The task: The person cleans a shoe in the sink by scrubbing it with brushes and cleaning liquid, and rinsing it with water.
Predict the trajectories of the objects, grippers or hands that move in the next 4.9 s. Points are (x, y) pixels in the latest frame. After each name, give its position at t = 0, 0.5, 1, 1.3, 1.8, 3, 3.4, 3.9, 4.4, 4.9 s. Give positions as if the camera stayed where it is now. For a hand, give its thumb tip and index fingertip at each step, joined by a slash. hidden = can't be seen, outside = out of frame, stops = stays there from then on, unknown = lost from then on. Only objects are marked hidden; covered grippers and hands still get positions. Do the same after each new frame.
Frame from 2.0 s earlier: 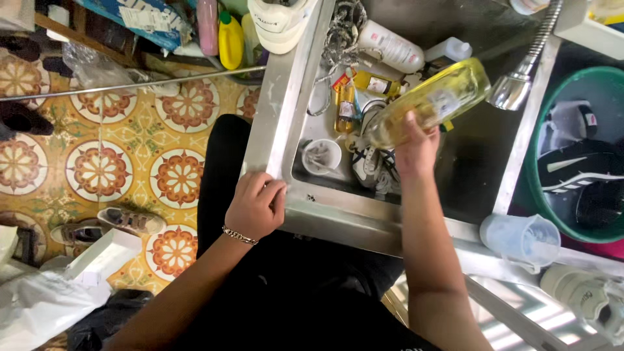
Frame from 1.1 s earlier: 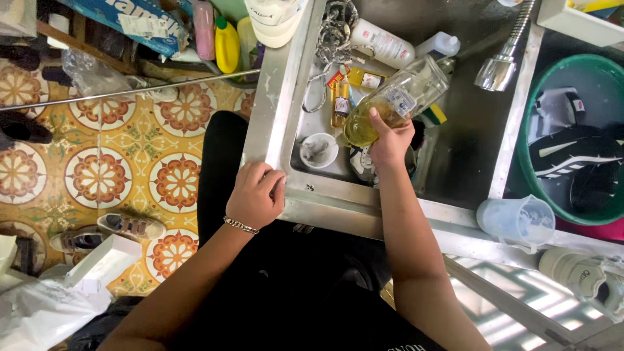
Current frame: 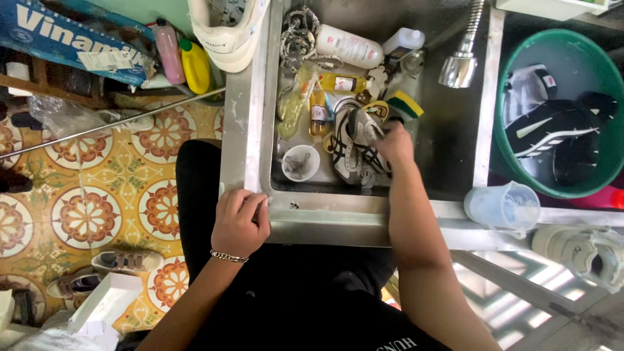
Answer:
white sneaker with navy stripes: (371, 139) (359, 116) (294, 183) (256, 209) (254, 212) (251, 220) (245, 224) (250, 224) (273, 202) (276, 198)
black scrubbing brush: (395, 136) (395, 136) (395, 136) (395, 136) (393, 138) (394, 130) (320, 166) (310, 165) (375, 162) (296, 222)
left hand: (271, 198)/(267, 198) (270, 206)/(269, 208) (271, 216)/(265, 175) (228, 237)/(225, 206) (233, 231)/(226, 245) (239, 231)/(235, 231) (241, 222)/(239, 232) (246, 231)/(255, 220) (271, 226)/(282, 195) (271, 221)/(283, 194)
right hand: (369, 139)/(383, 130) (364, 132)/(370, 123) (314, 198)/(321, 173) (386, 143)/(389, 139) (385, 152)/(397, 151) (396, 146)/(398, 151) (341, 166)/(339, 160) (329, 163)/(329, 162) (386, 192)/(390, 167) (311, 226)/(316, 215)

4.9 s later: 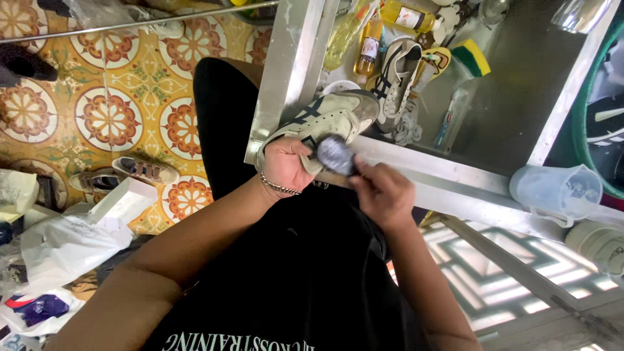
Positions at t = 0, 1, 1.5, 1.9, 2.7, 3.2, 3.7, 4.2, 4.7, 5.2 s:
black scrubbing brush: (339, 158) (338, 145) (347, 158) (361, 154) (365, 138) (342, 159) (380, 129) (326, 158) (366, 139) (325, 157)
left hand: (306, 154)/(325, 128) (302, 131)/(325, 120) (301, 131)/(327, 126) (304, 132)/(331, 126) (303, 134)/(326, 126) (306, 135)/(328, 124) (302, 135)/(324, 121) (270, 111)/(318, 102) (265, 115)/(324, 109) (266, 113)/(323, 108)
right hand: (352, 167)/(360, 156) (346, 167)/(355, 155) (352, 171)/(359, 160) (360, 171)/(369, 160) (364, 158)/(374, 150) (349, 170)/(358, 160) (369, 150)/(378, 143) (339, 168)/(347, 161) (359, 154)/(370, 143) (326, 172)/(338, 163)

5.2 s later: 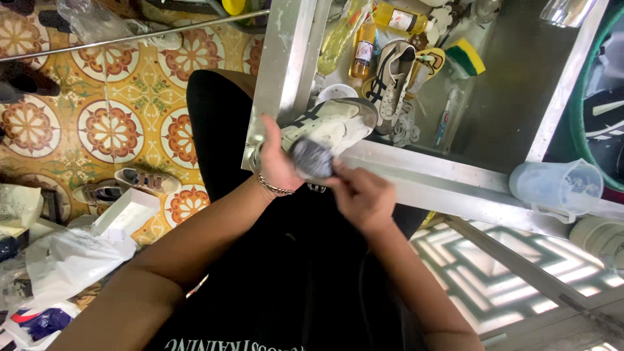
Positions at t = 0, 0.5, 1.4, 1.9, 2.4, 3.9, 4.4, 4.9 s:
white sneaker with navy stripes: (317, 133) (314, 137) (320, 142) (325, 152) (325, 158) (325, 155) (322, 153) (325, 149)
black scrubbing brush: (315, 160) (372, 134) (346, 151) (396, 128) (352, 163) (385, 142) (372, 144) (392, 127)
left hand: (259, 120)/(316, 112) (256, 121)/(326, 119) (344, 182)/(359, 171) (357, 199)/(354, 199) (354, 209)/(360, 203) (354, 205)/(347, 217) (352, 200)/(349, 209) (350, 198)/(345, 207)
right hand: (321, 175)/(333, 166) (376, 151)/(385, 144) (362, 163)/(372, 156) (394, 154)/(401, 147) (363, 179)/(371, 167) (395, 163)/(399, 156) (389, 161)/(396, 157) (397, 149)/(401, 141)

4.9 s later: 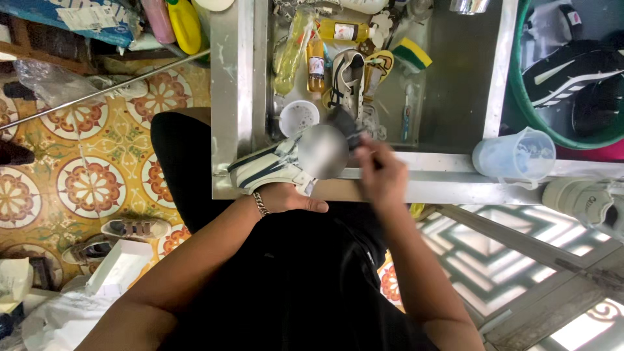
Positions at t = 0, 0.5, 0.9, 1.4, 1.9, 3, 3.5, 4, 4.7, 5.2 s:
white sneaker with navy stripes: (288, 163) (285, 156) (291, 164) (284, 167) (285, 165) (286, 168) (279, 175) (282, 172) (287, 165) (281, 169)
black scrubbing brush: (347, 131) (333, 137) (341, 130) (309, 159) (345, 131) (327, 144) (322, 145) (315, 165) (366, 127) (342, 97)
left hand: (321, 205)/(318, 214) (310, 194)/(312, 164) (249, 153)/(289, 143) (251, 156)/(282, 142) (251, 156)/(284, 144) (243, 152)/(281, 141) (267, 169)/(290, 173) (288, 183)/(301, 164) (290, 185)/(299, 168) (299, 194)/(310, 174)
right hand: (356, 150)/(359, 142) (339, 161)/(345, 152) (348, 151)/(353, 142) (328, 166)/(333, 155) (351, 151)/(355, 143) (345, 159)/(348, 150) (334, 169)/(337, 160) (330, 176)/(337, 166) (369, 156)/(369, 152) (315, 135)/(350, 104)

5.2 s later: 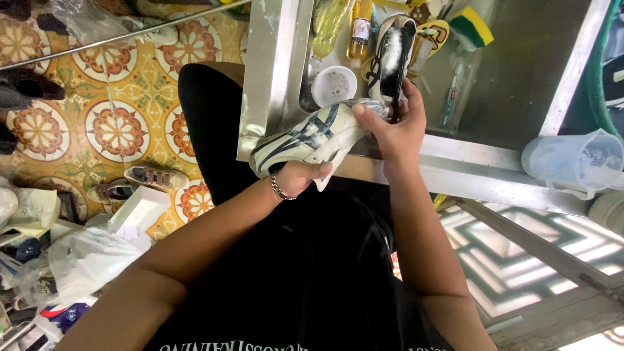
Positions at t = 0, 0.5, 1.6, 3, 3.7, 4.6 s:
white sneaker with navy stripes: (312, 139) (319, 136) (316, 138) (315, 141) (317, 140) (327, 127)
black scrubbing brush: (393, 66) (461, 58) (354, 122) (334, 146) (371, 140) (348, 135)
left hand: (327, 168)/(342, 148) (318, 154)/(337, 138) (315, 150)/(337, 139) (313, 157)/(333, 153) (313, 154)/(335, 158) (275, 113)/(326, 107)
right hand: (355, 106)/(399, 76) (454, 91)/(466, 77) (375, 145)/(375, 132) (357, 159)/(354, 148) (385, 157)/(386, 145) (365, 148)/(369, 133)

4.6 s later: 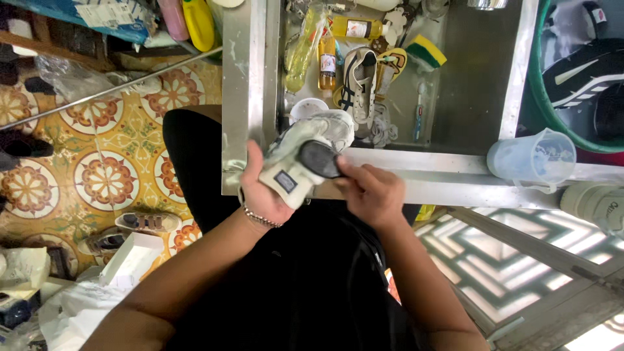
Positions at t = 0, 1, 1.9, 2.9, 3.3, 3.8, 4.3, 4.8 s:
black scrubbing brush: (323, 161) (319, 156) (305, 165) (347, 127) (307, 158) (316, 162) (304, 166) (328, 149)
left hand: (254, 149)/(301, 138) (228, 138)/(277, 138) (227, 122)/(279, 116) (293, 134)/(245, 117) (263, 123)/(261, 116) (251, 119)/(299, 126) (241, 115)/(300, 118) (235, 123)/(289, 130)
right hand: (340, 171)/(341, 157) (335, 176)/(331, 167) (323, 182)/(323, 175) (360, 149)/(360, 141) (327, 174)/(324, 163) (337, 176)/(346, 178) (335, 181)/(329, 177) (342, 171)/(352, 176)

